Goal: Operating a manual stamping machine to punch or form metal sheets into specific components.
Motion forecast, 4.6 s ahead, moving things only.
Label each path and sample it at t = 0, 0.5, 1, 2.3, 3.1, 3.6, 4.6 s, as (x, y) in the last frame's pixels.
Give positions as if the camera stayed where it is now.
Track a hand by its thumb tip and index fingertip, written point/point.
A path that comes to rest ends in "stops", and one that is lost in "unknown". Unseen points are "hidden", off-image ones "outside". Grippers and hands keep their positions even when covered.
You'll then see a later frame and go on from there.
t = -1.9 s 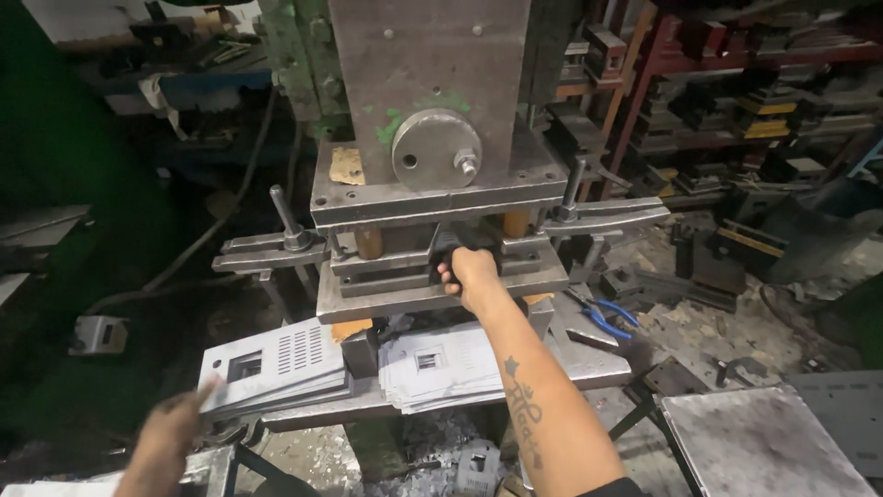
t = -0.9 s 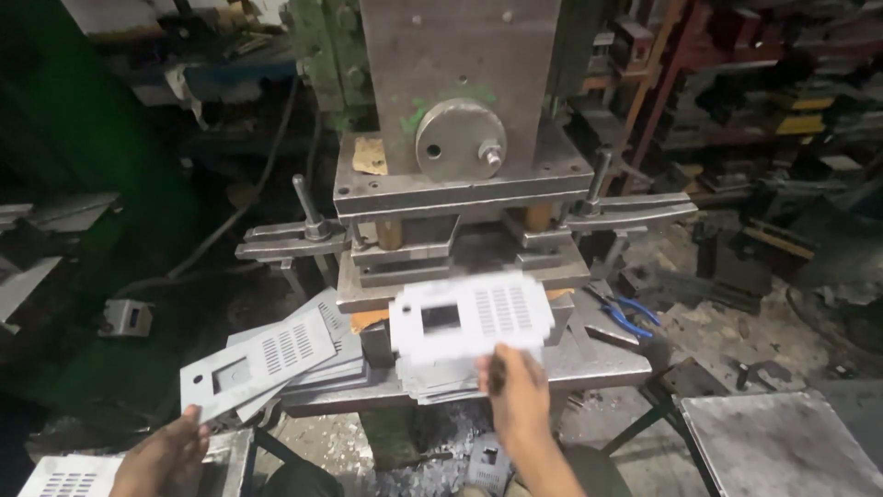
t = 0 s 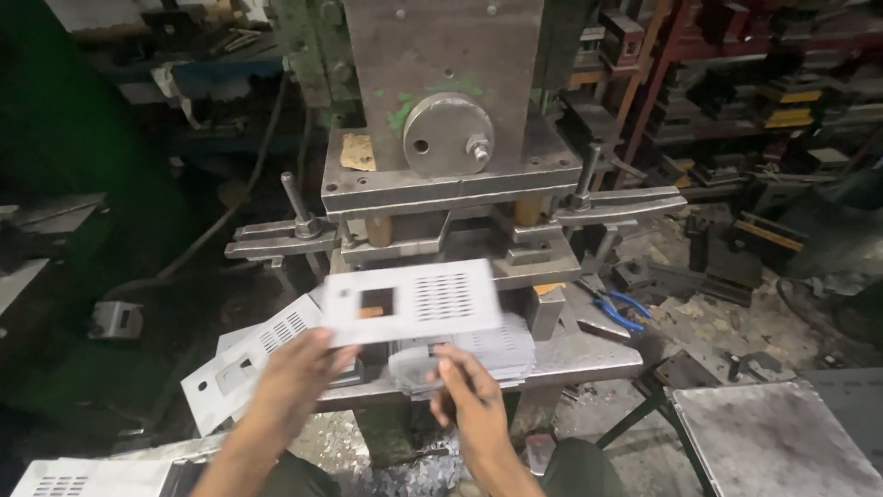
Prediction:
grey slotted metal plate: (410, 301) (476, 229) (476, 230) (459, 327) (453, 349) stops
grey slotted metal plate: (252, 362) (252, 362) (252, 362) (223, 365) (490, 237) (471, 231) (474, 234)
left hand: (319, 335)/(337, 333) (343, 365)/(367, 359) (171, 414)/(197, 422) (150, 437)/(163, 433) (367, 306)/(385, 303) (259, 425)/(279, 419) (220, 411)/(232, 409)
right hand: (447, 364)/(439, 352) (469, 246)/(456, 243) (467, 255)/(453, 252) (482, 359)/(476, 353) (465, 268)/(457, 259) (478, 244)/(470, 242) (470, 251)/(459, 247)

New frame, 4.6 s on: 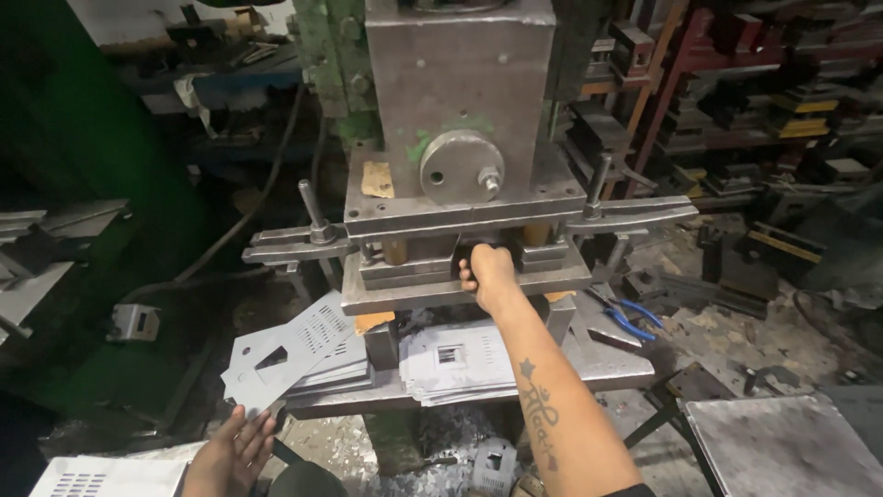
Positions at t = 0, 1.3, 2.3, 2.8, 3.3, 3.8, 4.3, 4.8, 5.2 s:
grey slotted metal plate: (486, 242) (458, 359) (458, 359) (458, 359) (458, 359) hidden hidden hidden hidden
grey slotted metal plate: (292, 352) (480, 294) (483, 237) (485, 242) (479, 248) (464, 319) (461, 360) stops
grey slotted metal plate: hidden (288, 355) (288, 355) (288, 355) (283, 360) (210, 387) (416, 326) (482, 244) (485, 237)
left hand: (234, 413)/(246, 411) (378, 285)/(405, 293) (308, 390)/(328, 394) (167, 374)/(170, 371) (212, 417)/(218, 418) (132, 428)/(134, 431) (321, 362)/(332, 353) (369, 294)/(401, 301) (324, 373)/(344, 376)
right hand: (481, 258)/(470, 254) (461, 300)/(446, 296) (481, 259)/(470, 252) (479, 260)/(468, 257) (479, 258)/(467, 256) (498, 349)/(494, 352) (472, 381)/(460, 380) (474, 262)/(470, 260) (476, 259)/(469, 256)

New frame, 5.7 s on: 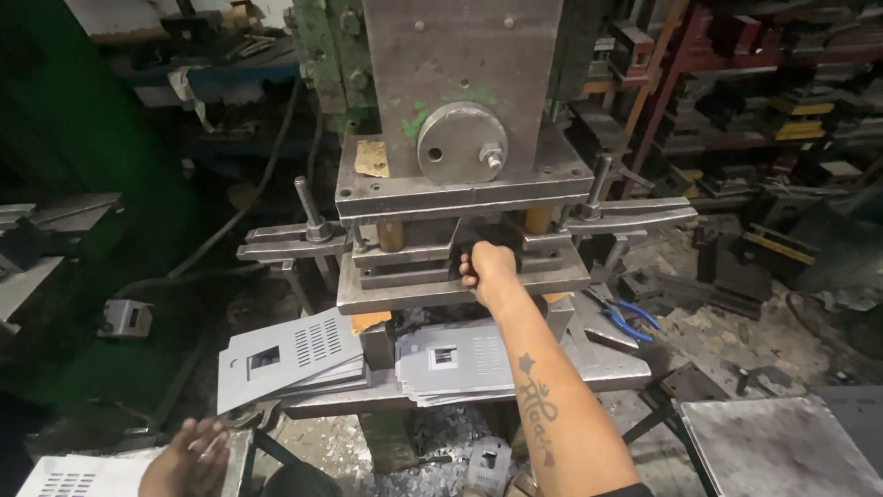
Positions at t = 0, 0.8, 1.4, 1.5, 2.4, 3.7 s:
grey slotted metal plate: (486, 235) (479, 232) (466, 352) stops
grey slotted metal plate: (287, 356) (277, 356) (312, 332) (379, 334) (483, 235) (483, 235)
left hand: (188, 417)/(205, 428) (197, 393)/(207, 426) (218, 367)/(239, 363) (282, 355)/(301, 353) (337, 335)/(356, 336) (235, 368)/(254, 364)
right hand: (479, 259)/(468, 253) (476, 254)/(467, 255) (492, 379)/(484, 399) (483, 379)/(476, 397) (476, 247)/(469, 249) (479, 259)/(469, 253)

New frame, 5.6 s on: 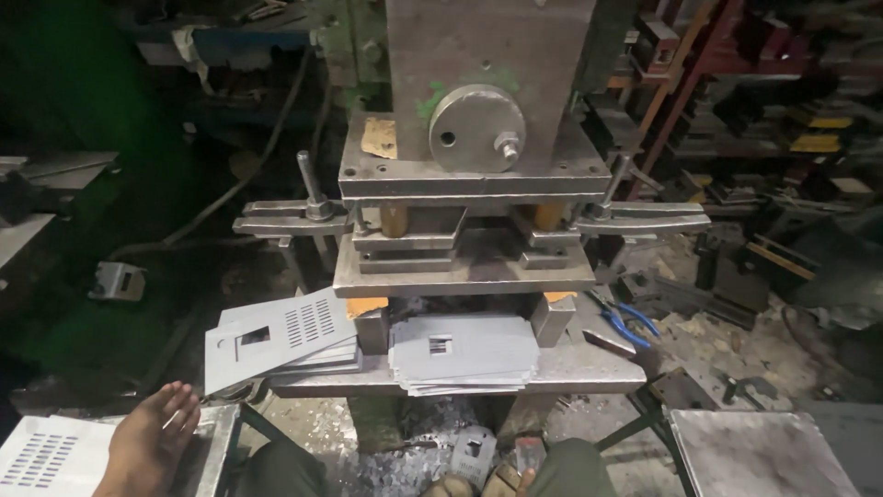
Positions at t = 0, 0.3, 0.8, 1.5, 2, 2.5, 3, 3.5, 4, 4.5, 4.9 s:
grey slotted metal plate: (277, 335) (277, 335) (277, 335) (293, 350) (296, 347) (258, 354) (313, 340) (474, 294) (497, 234) stops
left hand: (168, 391)/(179, 388) (165, 405)/(179, 406) (175, 401)/(192, 406) (216, 389)/(230, 407) (219, 379)/(225, 400) (165, 398)/(180, 402) (242, 397)/(253, 398) (400, 290)/(405, 292) (352, 367)/(375, 371) (204, 398)/(235, 404) (221, 388)/(231, 393)

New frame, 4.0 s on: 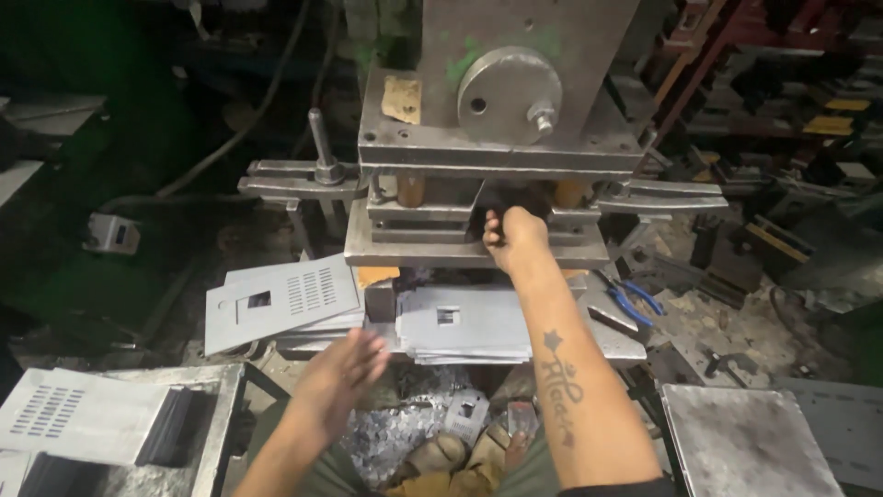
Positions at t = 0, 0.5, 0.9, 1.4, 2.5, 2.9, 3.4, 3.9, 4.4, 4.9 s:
grey slotted metal plate: (508, 202) (512, 203) (513, 204) (512, 210) (466, 320) (466, 320) (466, 320) (466, 320) (466, 320) hidden
grey slotted metal plate: (281, 300) (281, 300) (283, 299) (276, 309) (526, 238) (497, 237) (507, 204) (509, 212) (488, 227) (472, 318)
grey slotted metal plate: hidden hidden hidden hidden (286, 297) (286, 297) (286, 297) (286, 297) (271, 300) (309, 283)
left hand: (351, 330)/(373, 335) (195, 353)/(227, 359) (212, 343)/(223, 348) (198, 368)/(208, 375) (407, 251)/(422, 251) (333, 357)/(348, 353) (287, 405)/(297, 408) (193, 346)/(223, 355) (184, 348)/(207, 350) (216, 331)/(230, 331)
right hand: (510, 227)/(501, 210) (495, 218)/(489, 220) (501, 229)/(489, 226) (503, 219)/(492, 212) (491, 238)/(477, 240) (493, 245)/(483, 248) (510, 226)/(498, 213) (505, 235)/(491, 225) (508, 240)/(502, 241) (494, 355)/(484, 369)

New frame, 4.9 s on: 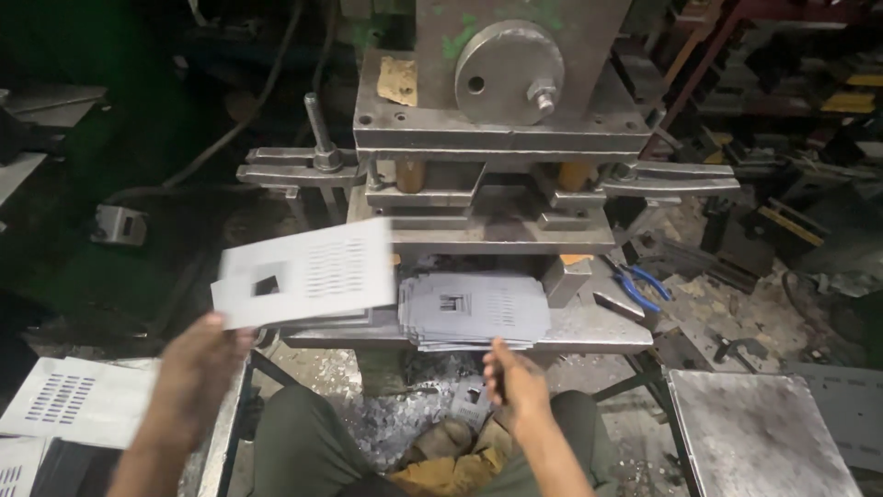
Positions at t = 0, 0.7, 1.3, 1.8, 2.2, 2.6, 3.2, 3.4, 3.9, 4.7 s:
grey slotted metal plate: (308, 273) (511, 188) (517, 188) (520, 194) (512, 189) (486, 310) (472, 310) stops
grey slotted metal plate: hidden (288, 285) (288, 285) (292, 284) (285, 283) (230, 290) (492, 222) (516, 195) (517, 193) (516, 202)
left hand: (217, 323)/(231, 322) (392, 267)/(409, 271) (229, 384)/(241, 385) (224, 329)/(240, 336) (218, 339)/(225, 336) (158, 358)/(169, 348) (411, 239)/(428, 243) (400, 270)/(421, 265) (240, 394)/(260, 394) (228, 325)/(230, 338)
right hand: (497, 343)/(487, 356) (501, 202)/(494, 203) (515, 212)/(504, 201) (514, 208)/(505, 201) (511, 207)/(501, 200) (517, 343)/(508, 341) (499, 266)/(482, 260) (500, 214)/(488, 213) (512, 215)/(502, 203) (508, 219)/(498, 210)

